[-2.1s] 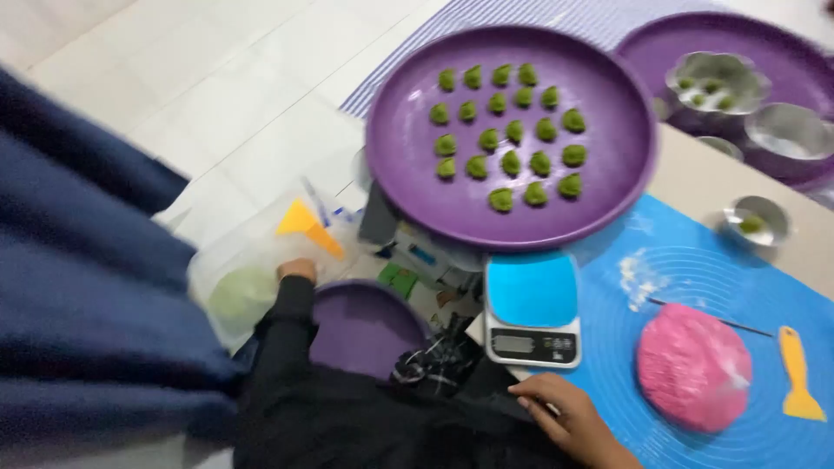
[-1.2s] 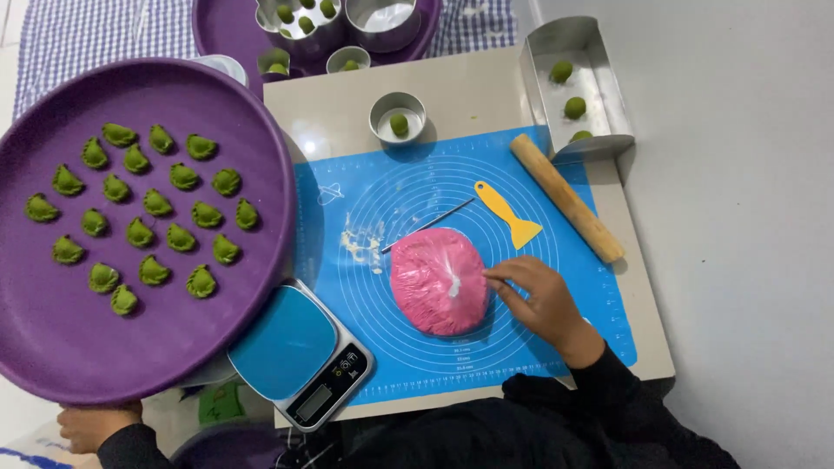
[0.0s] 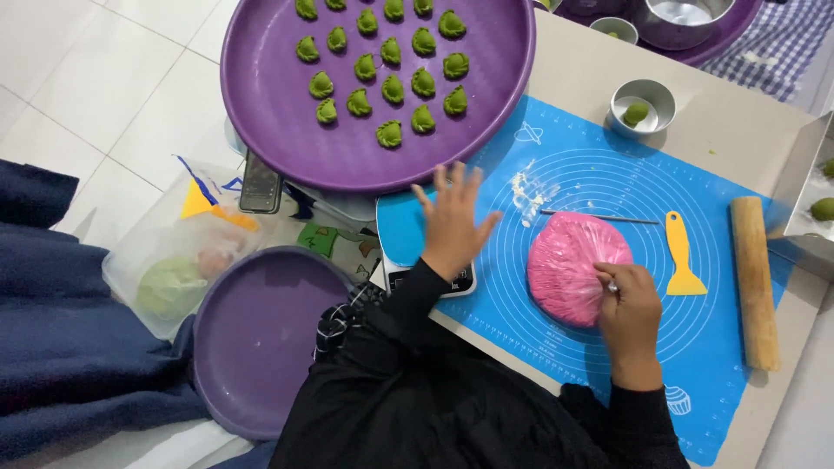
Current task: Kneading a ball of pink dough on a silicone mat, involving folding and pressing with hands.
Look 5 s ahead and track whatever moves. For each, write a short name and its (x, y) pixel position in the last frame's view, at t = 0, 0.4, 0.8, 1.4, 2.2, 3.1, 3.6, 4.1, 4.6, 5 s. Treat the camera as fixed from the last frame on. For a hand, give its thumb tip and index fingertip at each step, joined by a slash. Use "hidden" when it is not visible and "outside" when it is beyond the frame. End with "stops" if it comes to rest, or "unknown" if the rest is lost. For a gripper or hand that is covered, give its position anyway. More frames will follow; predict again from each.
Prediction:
pink dough ball: (577, 268) (576, 255) (577, 258) (578, 253) (571, 253) (568, 267) (562, 262) stops
clear plastic bag: (589, 263) (589, 259) (578, 258) (580, 255) (574, 251) (568, 263) (566, 257) (569, 255) (564, 256) (563, 258)
left hand: (499, 213)/(476, 170) (599, 287)/(617, 258) (588, 278)/(588, 268) (573, 267)/(574, 263) (576, 272)/(568, 268) (572, 284)/(563, 271) (575, 277)/(571, 271) (568, 276)/(560, 275) (565, 280)/(557, 275) (562, 271)/(553, 272)
right hand: (599, 275)/(594, 269) (608, 274)/(621, 257) (660, 291)/(667, 280) (584, 268)/(586, 263) (579, 271)/(577, 262) (581, 262)/(582, 262) (572, 278)/(581, 275) (572, 269)/(575, 264) (572, 275)/(574, 269) (568, 264)/(566, 258)

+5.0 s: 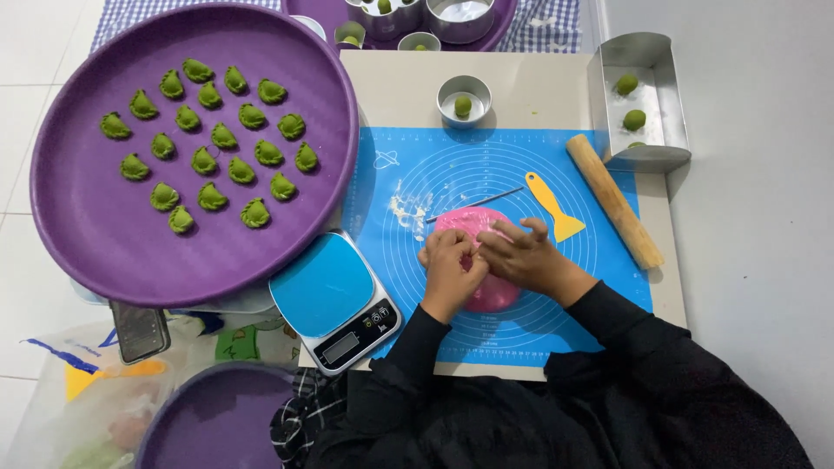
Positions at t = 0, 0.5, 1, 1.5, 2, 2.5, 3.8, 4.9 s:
clear plastic bag: (476, 250) (485, 248) (493, 249) (491, 249) (493, 250) (489, 251) (486, 238) (477, 231)
thin metal stick: (476, 203) (476, 203) (476, 203) (472, 199) (507, 184) (571, 196) stops
small yellow handled scraper: (555, 208) (555, 208) (555, 208) (555, 208) (543, 190) (593, 205) stops
left hand: (481, 261)/(474, 264) (499, 252)/(491, 249) (488, 252)/(494, 249) (509, 263)/(495, 230) (498, 256)/(496, 249) (494, 257)/(492, 260) (479, 270)/(493, 270) (486, 291)/(481, 239)
right hand: (483, 253)/(480, 248) (499, 242)/(500, 242) (521, 242)/(514, 247) (513, 199)/(494, 183) (540, 203)/(548, 200) (539, 236)/(541, 224) (489, 297)/(487, 273) (506, 288)/(499, 261)

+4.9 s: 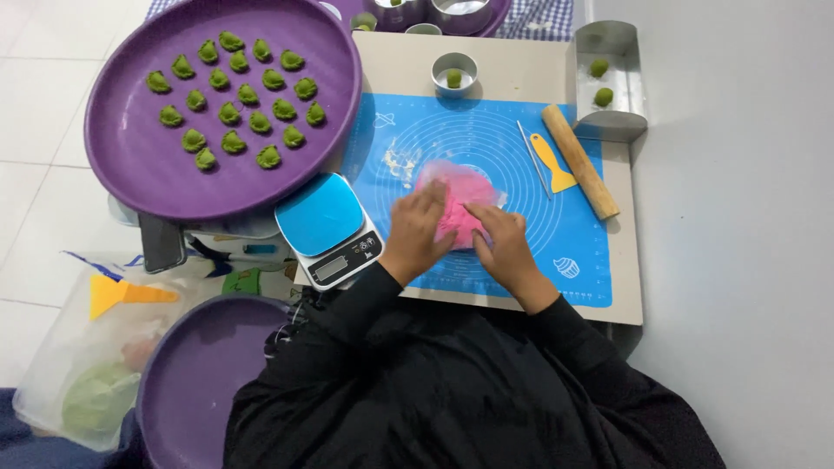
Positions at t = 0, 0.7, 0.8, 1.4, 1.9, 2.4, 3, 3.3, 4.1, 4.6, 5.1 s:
pink dough ball: (456, 208) (477, 196) (498, 196) (529, 217) (556, 236) stops
clear plastic bag: (456, 195) (494, 180) (510, 179) (549, 205) (584, 229) stops
blue and white flour bag: (104, 267) (104, 267) (104, 267) (104, 267) (135, 263) (88, 258) (338, 166) (523, 133) (583, 120) (553, 142) (542, 108)
left hand: (453, 234)/(446, 182) (429, 244)/(422, 216) (428, 249)/(422, 221) (347, 281)/(338, 260) (164, 260)/(156, 281) (60, 262)/(68, 264) (215, 158)/(228, 139) (392, 148)/(382, 108) (369, 210)/(373, 195) (386, 225)/(388, 208) (402, 238)/(402, 223)
right hand: (470, 232)/(462, 204) (515, 139)/(515, 112) (532, 133)/(535, 107) unknown

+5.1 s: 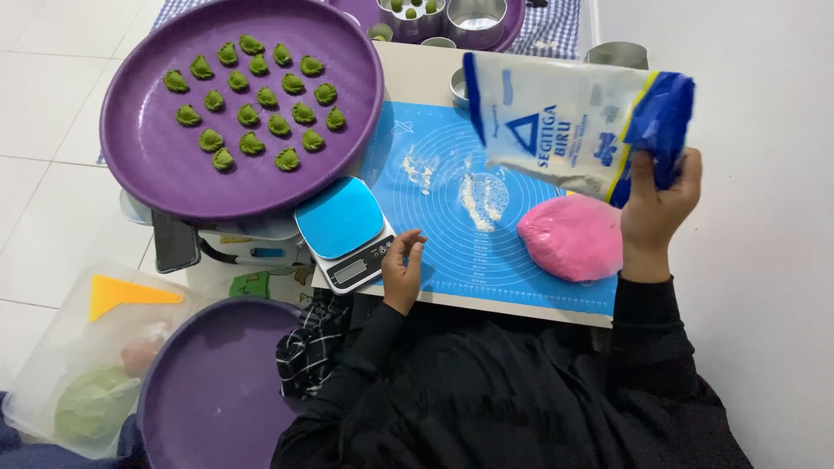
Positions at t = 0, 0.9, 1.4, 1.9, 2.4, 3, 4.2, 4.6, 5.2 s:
blue and white flour bag: (576, 126) (580, 66) (507, 93) (334, 172) (33, 325) (60, 346) (98, 341) stops
left hand: (420, 248)/(419, 232) (437, 234)/(442, 221) (485, 156)/(450, 112) (279, 163)/(300, 180) outside (76, 343)/(74, 340) (558, 279)/(564, 273) (577, 273)/(593, 259) (523, 235)/(545, 227)
right hand: (640, 150)/(655, 160) (607, 139)/(590, 153) (515, 159)/(496, 177) (408, 230)/(375, 239) (386, 285)/(370, 292) (458, 281)/(436, 282) (559, 286)/(577, 283) (605, 280)/(618, 235) (615, 232)/(615, 237)

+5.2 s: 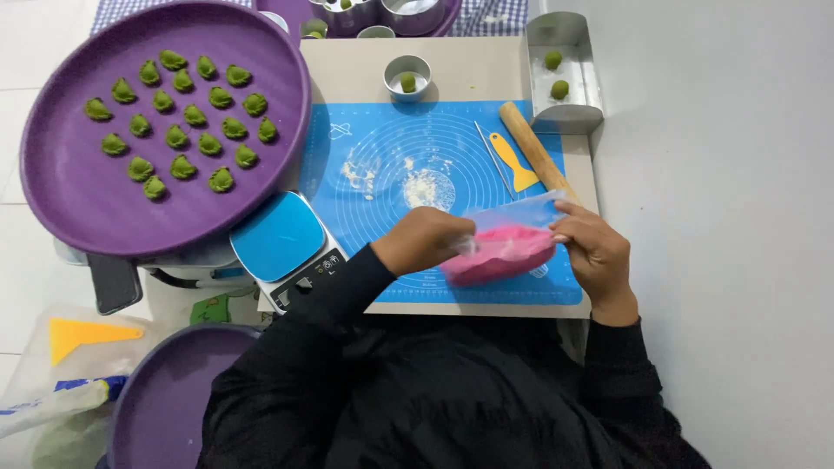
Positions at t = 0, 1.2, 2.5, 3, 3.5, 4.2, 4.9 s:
pink dough ball: (499, 254) (428, 213) stops
clear plastic bag: (511, 234) (430, 218) (431, 171) (532, 194) (625, 214) (447, 195) (258, 316)
left hand: (462, 243)/(480, 234) (394, 250)/(388, 230) (379, 143)/(368, 151) (372, 144)/(347, 100) (404, 225)/(388, 203) (422, 279)/(439, 267) (212, 291)/(243, 273)
right hand: (548, 231)/(550, 236) (456, 249)/(462, 206) (452, 110)/(454, 108) unknown

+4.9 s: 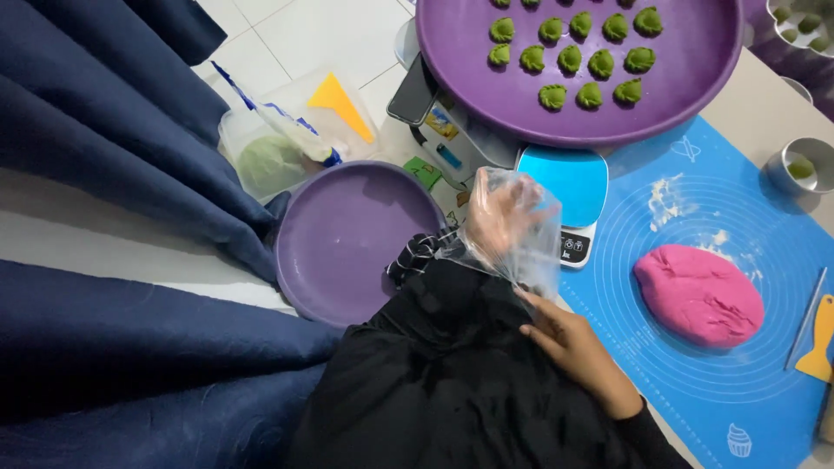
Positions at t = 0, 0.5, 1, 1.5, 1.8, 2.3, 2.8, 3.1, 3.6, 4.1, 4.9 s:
pink dough ball: (700, 296) (700, 296) (700, 296) (699, 294) (713, 290) (780, 306) (825, 293) outside outside (720, 249) (725, 259)
clear plastic bag: (515, 228) (499, 273) (445, 217) (368, 225) stops
left hand: (481, 169)/(521, 182) (509, 271)/(529, 260) (416, 218)/(418, 208) (318, 186)/(277, 165) (418, 174)/(392, 140) (602, 350)/(642, 323) (581, 361)/(623, 344) (601, 362)/(628, 341) (656, 375)/(655, 372) (665, 375)/(657, 372) (670, 380)/(656, 371)
right hand: (527, 335)/(518, 292) (576, 288)/(574, 292) (571, 285)/(592, 252) (624, 289)/(665, 257) (682, 272)/(695, 261) outside outside outside outside (767, 235)/(791, 207) (657, 244)/(698, 208)

